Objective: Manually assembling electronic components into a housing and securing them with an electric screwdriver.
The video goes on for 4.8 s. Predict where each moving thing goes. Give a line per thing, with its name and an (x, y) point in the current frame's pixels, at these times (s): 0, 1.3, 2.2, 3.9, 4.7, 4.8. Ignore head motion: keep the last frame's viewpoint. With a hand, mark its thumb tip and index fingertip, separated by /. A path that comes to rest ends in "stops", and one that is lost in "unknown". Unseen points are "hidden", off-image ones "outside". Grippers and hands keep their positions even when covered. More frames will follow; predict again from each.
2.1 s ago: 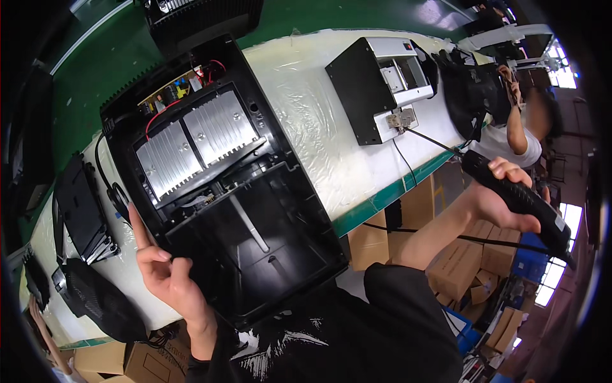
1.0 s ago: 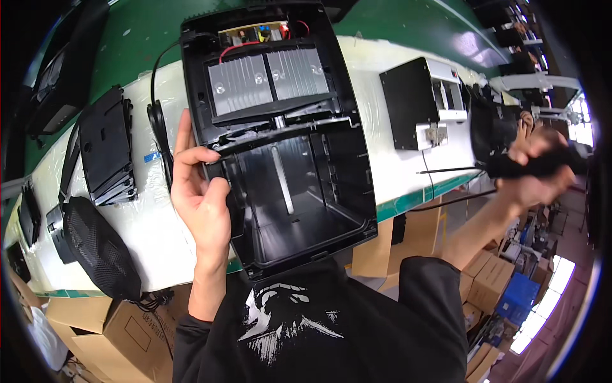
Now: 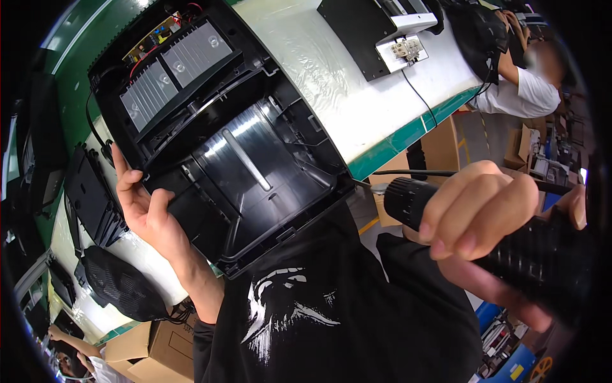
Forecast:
black electric screwdriver: (488, 235) (450, 261) (548, 129) (484, 378) (299, 382) (301, 375)
black housing with heat sinks: (218, 132) (219, 134) (213, 122) (236, 115) stops
left hand: (165, 192)/(141, 172) (167, 191)/(142, 172) (169, 194)/(148, 179) (182, 174)/(174, 167) (183, 174)/(177, 167) unknown
right hand: (508, 360)/(582, 179) (471, 354)/(531, 215) (571, 182)/(571, 118) unknown

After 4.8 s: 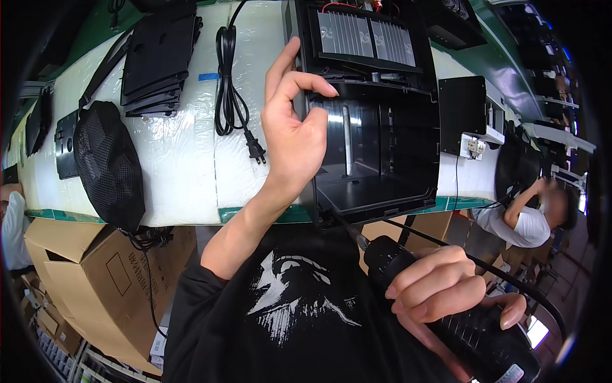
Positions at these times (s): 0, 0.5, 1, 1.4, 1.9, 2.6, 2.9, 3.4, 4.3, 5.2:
black electric screwdriver: (446, 306) (421, 321) (427, 314) (523, 297) (474, 189) (453, 164) stops
black housing with heat sinks: (373, 104) (371, 98) (369, 95) (368, 100) (358, 94) (369, 86) (460, 33) hidden hidden hidden
right hand: (496, 327)/(423, 315) (456, 342)/(399, 325) (452, 332)/(401, 315) (549, 322)/(564, 279) (486, 179)/(486, 182) (434, 200)/(423, 166) (484, 34)/(515, 33) (310, 155)/(327, 134) (325, 129)/(332, 113) (326, 62)/(322, 64)

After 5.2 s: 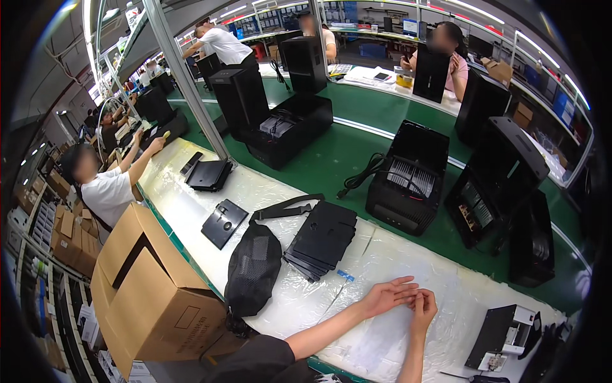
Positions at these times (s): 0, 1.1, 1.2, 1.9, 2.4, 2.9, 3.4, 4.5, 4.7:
left hand: (397, 287)/(413, 279) (390, 283)/(405, 274) (390, 284)/(405, 275) (390, 282)/(405, 273) (390, 280)/(405, 271) (390, 279)/(404, 270) (388, 277)/(403, 268) (380, 275)/(396, 268) (379, 275)/(395, 268)
right hand: (420, 293)/(417, 293) (418, 289)/(414, 288) (417, 289)/(413, 288) (414, 286)/(409, 284) (416, 285)/(410, 284) (414, 283)/(409, 283) (413, 282)/(408, 281) (407, 282)/(403, 281) (405, 282)/(401, 281)

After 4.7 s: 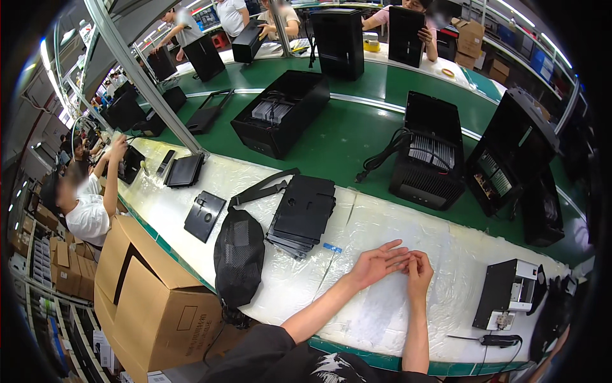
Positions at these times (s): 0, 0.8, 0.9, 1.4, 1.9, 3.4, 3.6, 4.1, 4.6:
left hand: (386, 253)/(401, 242) (378, 253)/(395, 241) (377, 253)/(394, 241) (374, 251)/(390, 240) (372, 250)/(389, 239) (366, 247)/(383, 237) stops
right hand: (414, 256)/(409, 255) (406, 255)/(401, 254) (406, 255)/(401, 253) (402, 255)/(398, 254) (400, 253)/(397, 250) (396, 250)/(391, 250) (396, 251)/(390, 250) (392, 252)/(390, 252) (386, 251)/(387, 250)

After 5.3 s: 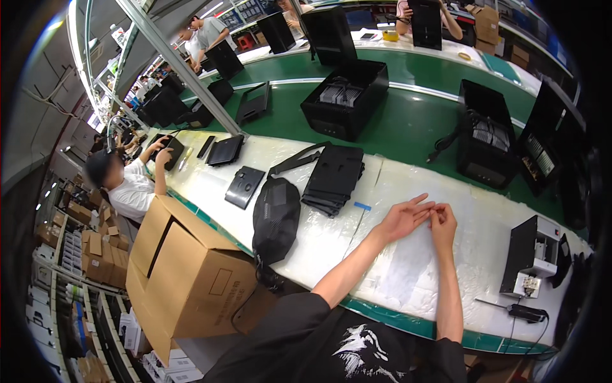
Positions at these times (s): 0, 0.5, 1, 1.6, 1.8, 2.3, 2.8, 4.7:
left hand: (414, 205)/(427, 195) (410, 200)/(424, 192) (417, 210)/(428, 202) (425, 217)/(435, 209) (421, 213)/(431, 205) (417, 210)/(427, 201) (420, 206)/(428, 199) (416, 210)/(426, 200)

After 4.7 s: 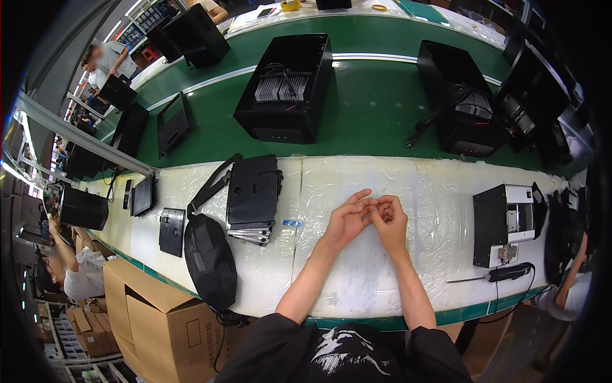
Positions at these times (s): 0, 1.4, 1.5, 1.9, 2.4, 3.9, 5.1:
black housing with heat sinks: (286, 89) (286, 89) (286, 89) (286, 89) (286, 89) (286, 89) (376, 128)
right hand: (373, 208)/(378, 203) (371, 207)/(377, 203) (371, 207)/(377, 203) (372, 206)/(379, 202) (370, 207)/(374, 203) (370, 209)/(376, 204) (406, 193)/(401, 190)

